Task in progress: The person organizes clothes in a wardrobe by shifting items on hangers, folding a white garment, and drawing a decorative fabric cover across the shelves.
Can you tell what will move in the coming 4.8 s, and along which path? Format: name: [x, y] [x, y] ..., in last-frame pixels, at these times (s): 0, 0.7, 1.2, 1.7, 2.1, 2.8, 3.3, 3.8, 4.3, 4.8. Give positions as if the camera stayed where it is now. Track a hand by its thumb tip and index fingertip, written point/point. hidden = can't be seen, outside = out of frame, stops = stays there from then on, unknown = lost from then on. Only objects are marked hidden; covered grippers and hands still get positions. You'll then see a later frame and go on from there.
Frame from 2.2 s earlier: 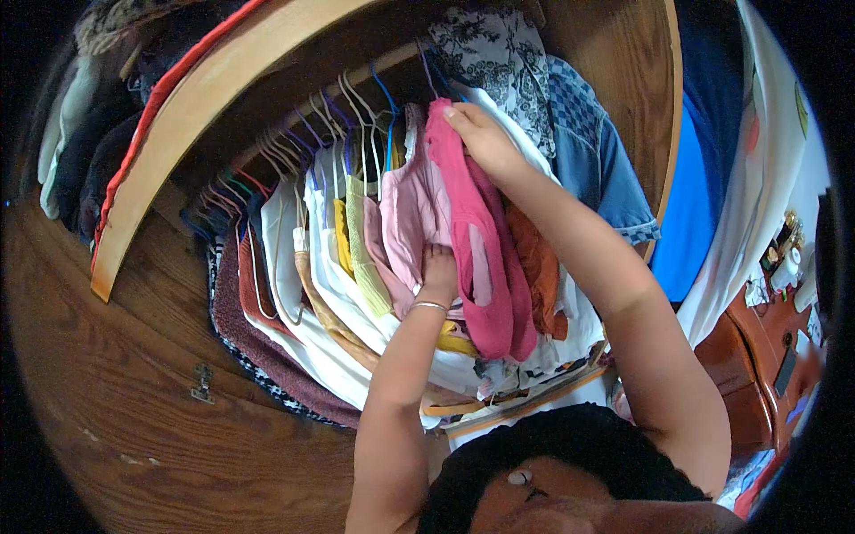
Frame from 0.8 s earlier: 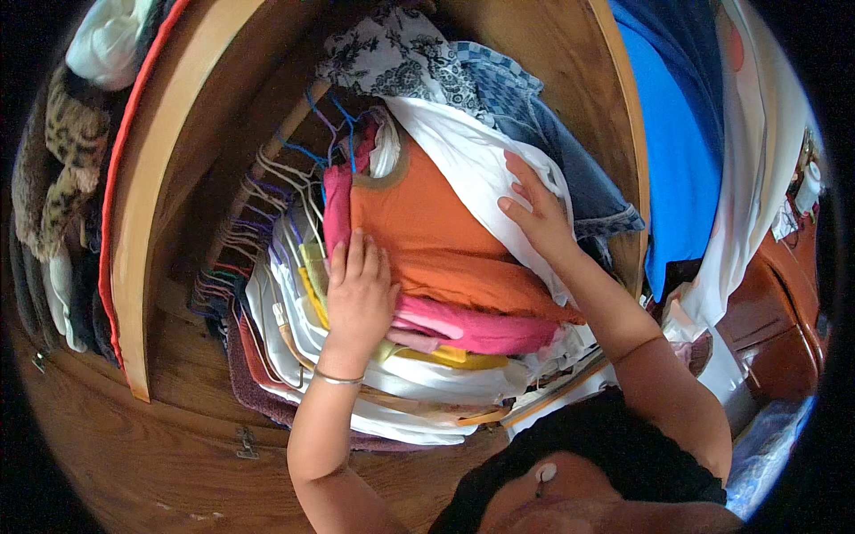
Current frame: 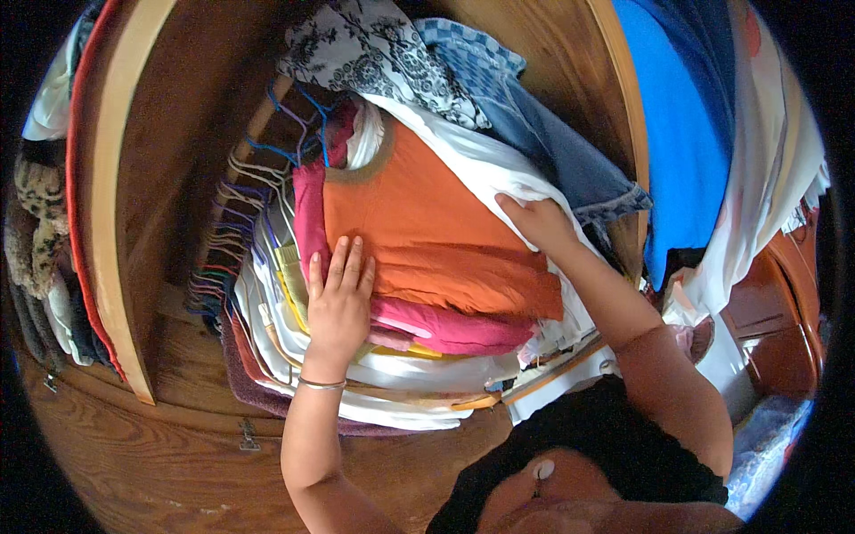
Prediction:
hot pink sleeveless top: [401, 318] [359, 297] [359, 305] [344, 314] stops
orange top: [421, 227] [393, 274] [389, 273] [382, 291] [413, 283] [387, 292] [388, 269] [388, 259] [390, 254] [387, 248]
white button-up shirt: [481, 167] [446, 212] [454, 213] [455, 242] [455, 214] [449, 230] [468, 220] [480, 207] [482, 193] [476, 186]
white printed T-shirt: [366, 136] [366, 136] [366, 136] [366, 136] [366, 136] [488, 337] [482, 329] [477, 317] [483, 317] [486, 316]
left hand: [367, 288]/[369, 259] [415, 326]/[423, 312] [415, 329]/[420, 311] [502, 331]/[504, 302] [435, 327]/[445, 318] [413, 334]/[424, 308] [413, 334]/[429, 308] [404, 329]/[418, 303] [390, 332]/[406, 309] [376, 337]/[395, 314]
right hand: [502, 205]/[514, 207] [517, 258]/[525, 253] [539, 285]/[548, 277] [478, 386]/[472, 366] [538, 284]/[547, 256] [495, 294]/[495, 299] [478, 295]/[471, 276] [475, 276]/[456, 248] [519, 264]/[492, 254] [541, 258]/[528, 240]

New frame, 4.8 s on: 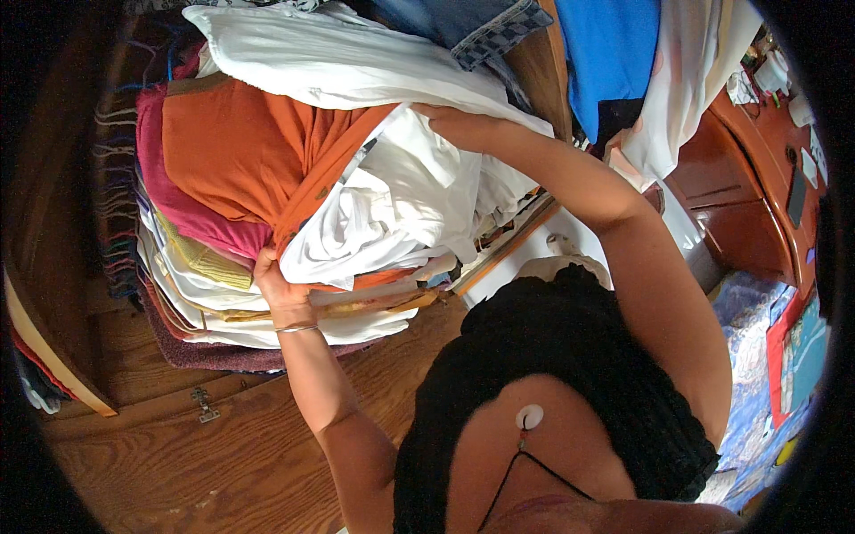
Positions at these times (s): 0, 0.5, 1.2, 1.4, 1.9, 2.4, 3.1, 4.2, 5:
orange top: [261, 154] [249, 186] [249, 169] [247, 172] [247, 185] [246, 167] [254, 201] [230, 146] [258, 133]
white button-up shirt: [347, 64] [339, 103] [332, 78] [329, 79] [333, 98] [331, 77] [329, 120] [345, 44] [351, 6]
white printed T-shirt: [394, 200] [377, 228] [390, 209] [388, 211] [361, 240] [368, 213] [366, 252] [367, 201] [232, 30]
left hand: [275, 252]/[290, 222] [268, 256]/[283, 227] [261, 257]/[276, 225] [260, 260]/[276, 228] [260, 263]/[272, 231] [251, 265]/[261, 234] [271, 267]/[281, 241] [269, 273]/[264, 245] [441, 178]/[427, 135]
right hand: [441, 126]/[423, 110] [428, 187]/[429, 190] [447, 104]/[437, 106] [447, 103]/[438, 107] [414, 217]/[416, 215] [415, 119]/[402, 122] [344, 312]/[343, 310] [379, 98]/[328, 87] [417, 6]/[391, 14]

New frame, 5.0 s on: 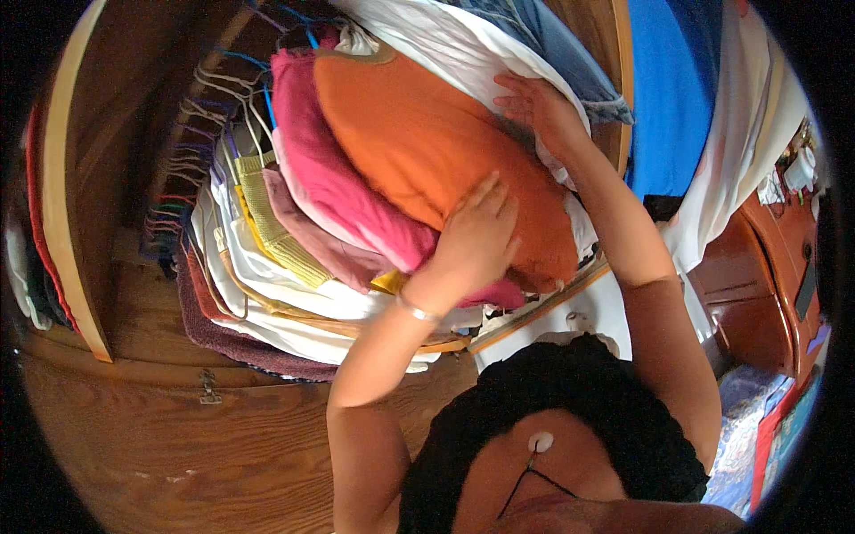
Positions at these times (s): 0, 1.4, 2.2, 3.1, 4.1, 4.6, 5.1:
orange top: [434, 154] [308, 164] stops
white button-up shirt: [474, 60] [408, 154] [405, 159] [408, 160] [413, 135] [411, 115] [411, 101]
left hand: [518, 239]/[514, 198] [360, 220]/[372, 228] [362, 226]/[371, 238] [351, 235]/[356, 224] [368, 241]/[372, 229] [359, 247]/[371, 224] [392, 241]/[391, 218]
right hand: [528, 80]/[502, 78] [453, 284]/[434, 264] [457, 286]/[444, 269] [461, 227]/[474, 201] [361, 196]/[343, 156] [388, 162]/[375, 117] [404, 193]/[381, 133]

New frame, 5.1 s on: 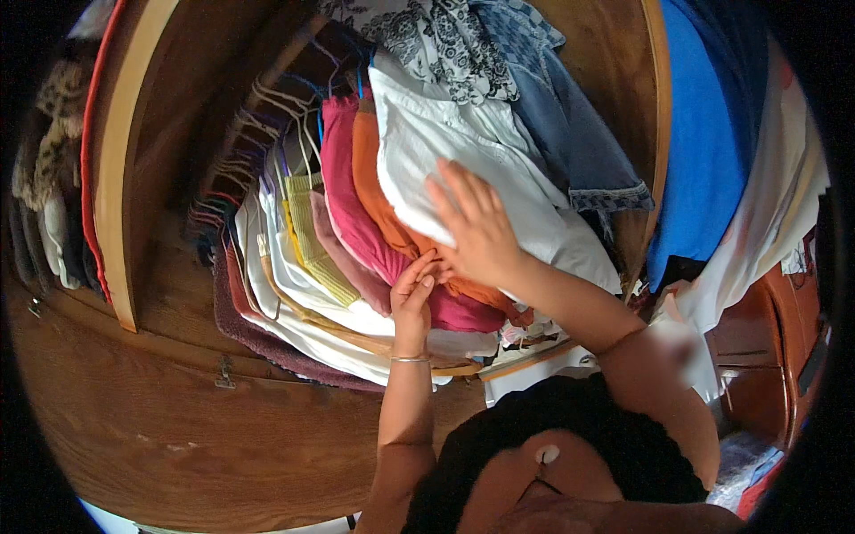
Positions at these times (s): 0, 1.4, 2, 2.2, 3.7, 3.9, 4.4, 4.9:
hot pink sleeveless top: [358, 227] [441, 167] [538, 210] [535, 228] [413, 235] stops
white button-up shirt: [461, 167] [486, 158] stops
light pink V-neck top: [381, 274] [445, 179] [462, 168] [467, 179] [454, 177] [458, 169] [464, 176] [458, 170]
white top with blue print: hidden [330, 181] [330, 181] [330, 181] [450, 259] [465, 253] [501, 226] [506, 225]
left hand: [428, 274]/[430, 252] [542, 234]/[533, 193] [449, 263]/[446, 260] [440, 279]/[433, 267] [472, 217]/[475, 217] [470, 222]/[471, 218] [463, 229]/[464, 224] [491, 234]/[489, 235]
right hand: [445, 234]/[431, 178] [462, 217]/[439, 194] [510, 113]/[489, 73] [515, 112]/[495, 83] [501, 216]/[495, 207] [518, 190]/[512, 188] [550, 160]/[537, 157] [543, 178]/[532, 168]

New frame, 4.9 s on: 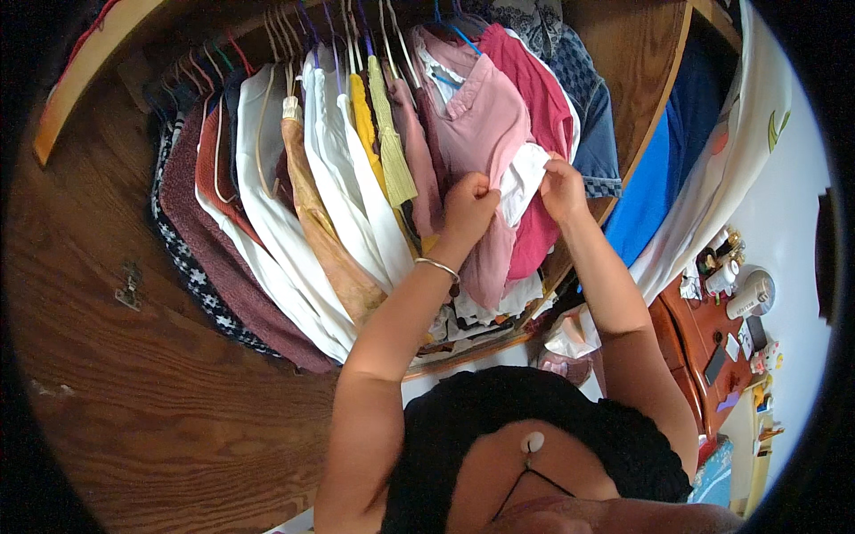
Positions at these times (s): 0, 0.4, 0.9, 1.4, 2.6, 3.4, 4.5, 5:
hot pink sleeveless top: [545, 127] [545, 127] [545, 127] [532, 102] [529, 160] [482, 189] [446, 169] [419, 161]
white button-up shirt: [570, 120] [570, 120] [570, 120] [570, 120] [548, 104] [504, 139] [481, 137] [469, 114]
light pink V-neck top: [484, 133] [483, 144] [481, 142] [486, 124] [407, 140] stops
white top with blue print: [522, 180] [437, 71] [437, 71] [437, 71] hidden hidden hidden hidden
left hand: [494, 191]/[490, 193] [503, 203]/[497, 202] [492, 212]/[490, 208] [477, 172]/[482, 157] [460, 37]/[454, 21] [410, 180]/[397, 165] [415, 228]/[405, 206] [452, 316]/[448, 299]
right hand: [545, 162]/[539, 153] [510, 181]/[498, 169] [504, 189]/[500, 171] [504, 119]/[523, 76] [444, 69]/[443, 49] [587, 169]/[580, 159] [579, 197]/[579, 171] [480, 215]/[477, 186]

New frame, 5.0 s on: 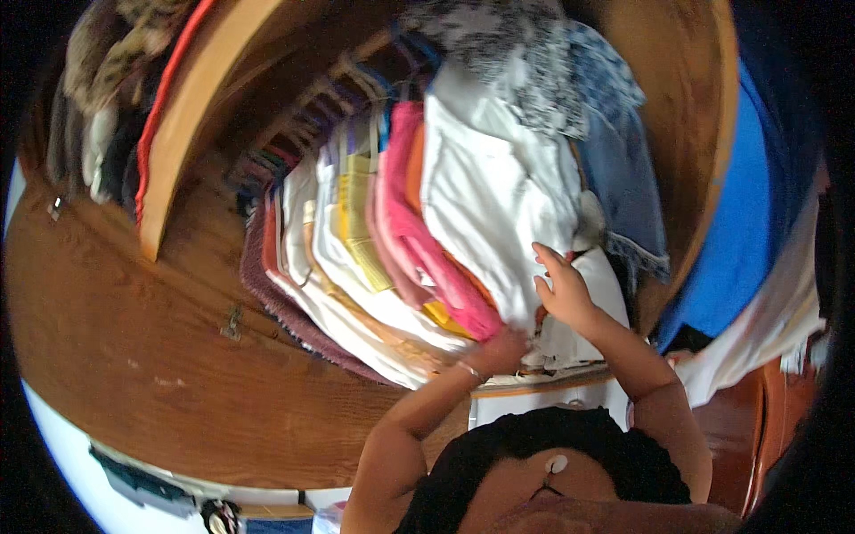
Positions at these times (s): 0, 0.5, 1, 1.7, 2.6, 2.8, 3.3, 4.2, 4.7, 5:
mauve knit sweater: [281, 307] [281, 307] [281, 307] [281, 307] [347, 330] [353, 330] [369, 306] [378, 300] [377, 289] [346, 298]
wooden wardrobe door: [187, 380] [187, 380] [178, 387] [190, 379] [226, 395] stops
left hand: [522, 363]/[524, 345] [437, 448]/[442, 448] [374, 473]/[365, 472] [380, 469]/[372, 467] [438, 439]/[431, 432] [411, 397]/[403, 382] [367, 337]/[369, 334] [354, 362]/[352, 360] stops
right hand: [539, 277]/[538, 245] [462, 348]/[449, 349] [307, 481]/[281, 474] [303, 334]/[287, 323] [402, 318]/[404, 307] [405, 316]/[411, 307] [419, 311]/[423, 301] [410, 318]/[400, 304] [398, 288]/[405, 256] [373, 292]/[390, 267]

